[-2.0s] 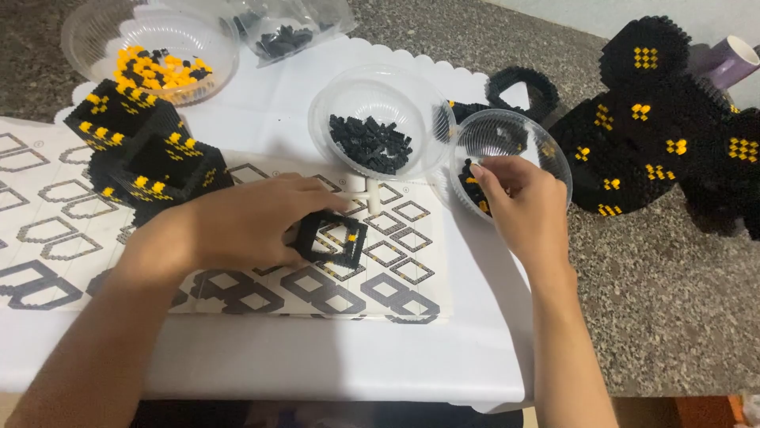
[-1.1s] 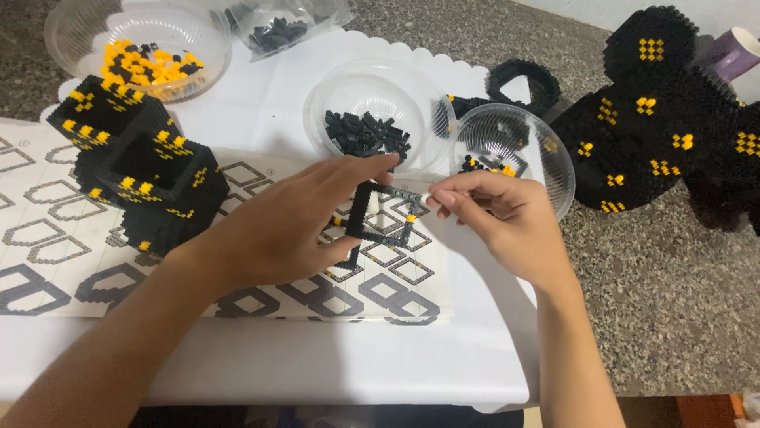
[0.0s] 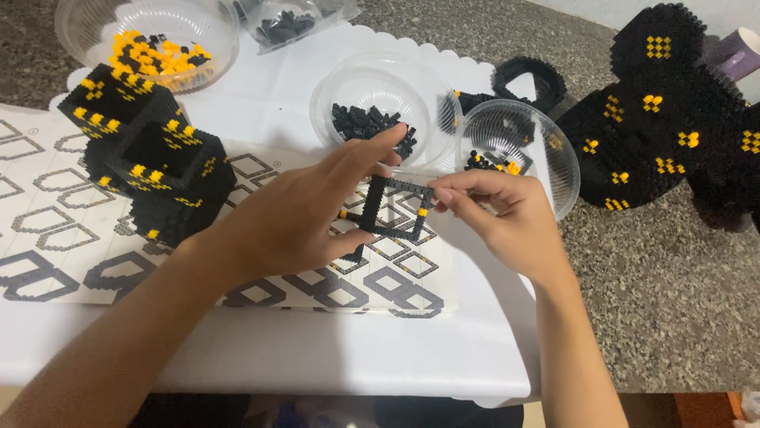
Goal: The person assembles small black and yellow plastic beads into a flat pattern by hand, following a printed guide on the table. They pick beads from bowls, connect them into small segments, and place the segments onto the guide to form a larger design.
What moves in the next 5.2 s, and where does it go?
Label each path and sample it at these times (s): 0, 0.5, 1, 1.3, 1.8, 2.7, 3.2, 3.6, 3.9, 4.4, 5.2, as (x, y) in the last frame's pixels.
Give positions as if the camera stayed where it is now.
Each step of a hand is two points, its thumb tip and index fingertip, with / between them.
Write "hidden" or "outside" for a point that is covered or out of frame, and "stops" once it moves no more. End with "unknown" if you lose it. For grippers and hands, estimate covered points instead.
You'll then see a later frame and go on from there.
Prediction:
black square bead frame with yellow accents: (391, 209) (393, 206) (393, 203) (392, 203) (369, 218) (306, 240) (293, 250) stops
left hand: (366, 244)/(399, 136) (362, 240)/(394, 133) (367, 236)/(388, 119) (370, 238)/(385, 109) (351, 252)/(379, 180) (299, 267)/(326, 232) (352, 193)/(347, 178) (414, 159)/(405, 137) (390, 141)/(382, 148) (391, 122)/(381, 136) (397, 142)/(405, 130)
right hand: (445, 194)/(433, 193) (444, 195)/(432, 194) (445, 192)/(436, 192) (446, 192)/(438, 194) (458, 183)/(449, 177) (489, 189)/(488, 167) (495, 184)/(488, 168) (491, 173)/(490, 161) (495, 169)/(493, 156) (493, 179)/(490, 162) (499, 170)/(497, 155)

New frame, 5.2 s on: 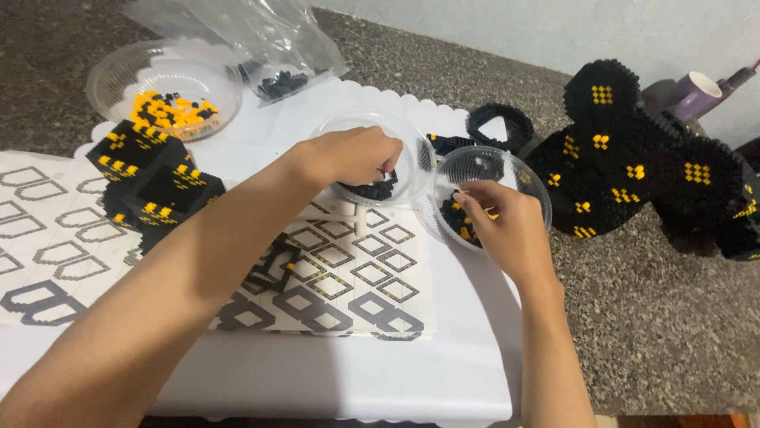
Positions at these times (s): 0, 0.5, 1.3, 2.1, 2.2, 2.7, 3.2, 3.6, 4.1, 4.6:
small black bead segment: hidden hidden hidden hidden hidden hidden hidden hidden (390, 149) (412, 183)
left hand: (376, 175)/(384, 165) (380, 235)/(382, 214) (361, 148)/(357, 142) (376, 170)/(385, 166) (374, 174)/(387, 168) (376, 162)/(393, 164) (375, 164)/(383, 166) (372, 169)/(371, 177) (385, 158)/(385, 148) (408, 188)/(409, 179)
right hand: (462, 197)/(462, 185) (396, 238)/(381, 213) (380, 232)/(381, 209) (376, 238)/(372, 226) (374, 237)/(371, 221) (371, 234)/(372, 219) (385, 226)/(388, 218) (397, 233)/(387, 226) (402, 195)/(393, 174) (396, 198)/(413, 168)

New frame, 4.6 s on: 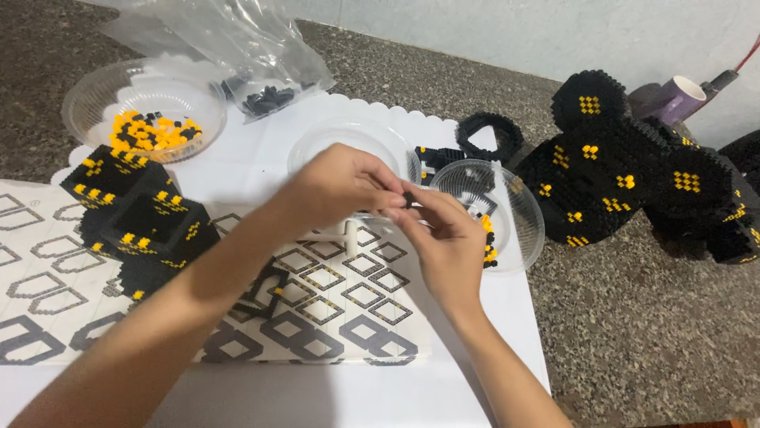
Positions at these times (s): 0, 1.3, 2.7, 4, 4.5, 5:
small black bead segment: (407, 199) (360, 196) (394, 219) (393, 219) (392, 221) (388, 224)
left hand: (403, 205)/(404, 194) (368, 205)/(378, 191) (383, 236)/(385, 209) (382, 233)/(392, 213) (383, 234)/(388, 218) (380, 235)/(387, 221)
right hand: (391, 215)/(407, 184) (448, 195)/(449, 176) (409, 220)/(407, 201) (408, 219)/(409, 204) (408, 222)/(407, 207) (402, 225)/(402, 208)

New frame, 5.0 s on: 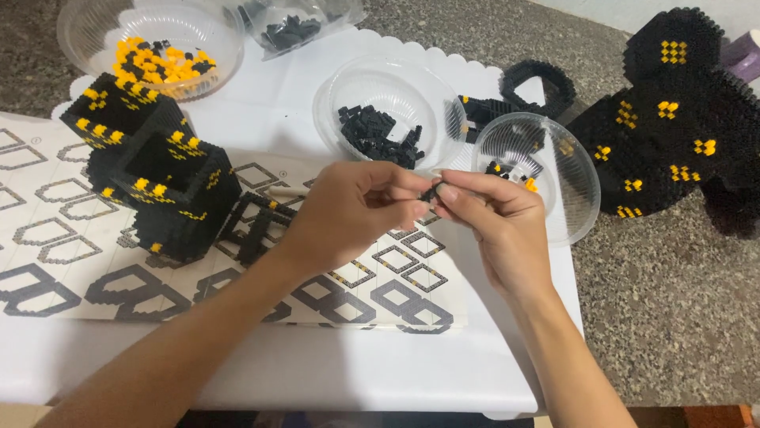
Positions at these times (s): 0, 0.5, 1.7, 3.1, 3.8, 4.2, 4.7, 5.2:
left hand: (425, 208)/(431, 191) (416, 211)/(421, 190) (414, 216)/(419, 190) (412, 216)/(423, 193) (407, 211)/(417, 188) (407, 214)/(417, 190) stops

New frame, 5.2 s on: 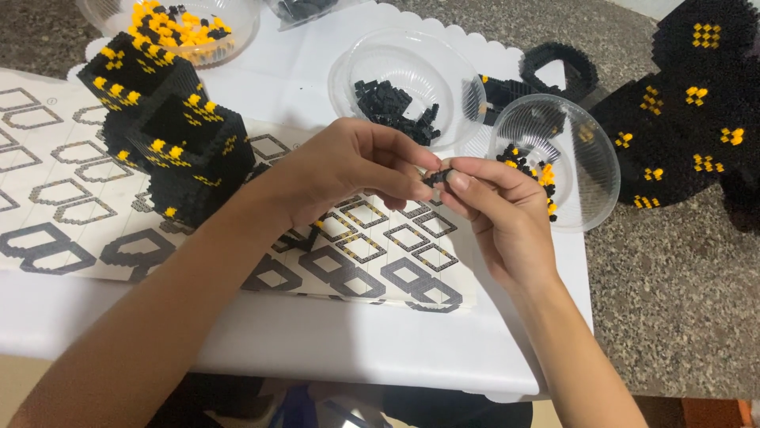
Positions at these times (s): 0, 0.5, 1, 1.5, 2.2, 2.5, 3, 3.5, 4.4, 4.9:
small black bead segment: (436, 178) (435, 178) (434, 178) (436, 179) (402, 207) (398, 216) stops
small white plastic mallet: hidden hidden hidden hidden (390, 173) (395, 177) (431, 194) (417, 206) (419, 201) (415, 215)
left hand: (422, 199)/(434, 169) (422, 200)/(434, 168) (422, 199)/(432, 171) (424, 194)/(432, 171) (379, 170)/(385, 154) (378, 173)/(384, 165) (405, 190)/(405, 200) (396, 197)/(402, 205) (402, 198)/(411, 198) (397, 214)/(394, 221)
right hand: (459, 182)/(458, 163) (456, 184)/(455, 165) (457, 184)/(454, 164) (457, 183)/(454, 164) (426, 214)/(416, 199) (426, 219)/(416, 211) (428, 220)/(429, 200) (427, 225)/(424, 196) (429, 222)/(424, 189) (432, 220)/(426, 189)

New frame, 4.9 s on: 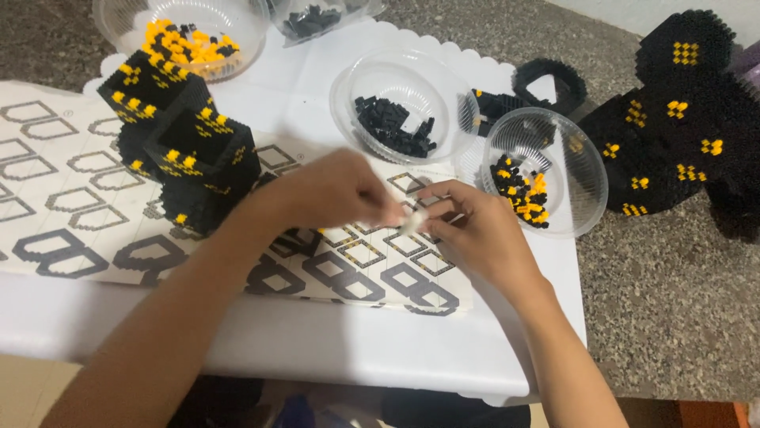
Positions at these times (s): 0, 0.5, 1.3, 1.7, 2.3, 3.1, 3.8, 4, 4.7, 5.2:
small black bead segment: (398, 225) (395, 224) (396, 222) (396, 224) (423, 204) (438, 186) (472, 180) (454, 187) (437, 182) (432, 186)
small white plastic mallet: (408, 222) (410, 215) (402, 220) (394, 186) hidden hidden hidden hidden hidden (386, 203)
left hand: (391, 221)/(389, 228) (397, 210)/(399, 215) (384, 213)/(392, 210) (381, 179)/(381, 180) (409, 206)/(412, 206) (423, 208)/(430, 176) (386, 169)/(385, 144) (372, 174)/(370, 169) (407, 184)/(378, 163) (414, 169)/(399, 153)
right hand: (425, 227)/(419, 197) (420, 227)/(414, 197) (423, 226)/(417, 196) (421, 234)/(412, 207) (440, 218)/(446, 181) (447, 197)/(445, 179) (480, 176)/(480, 168) (458, 183)/(452, 175) (438, 193)/(437, 183) (437, 195)/(434, 183)

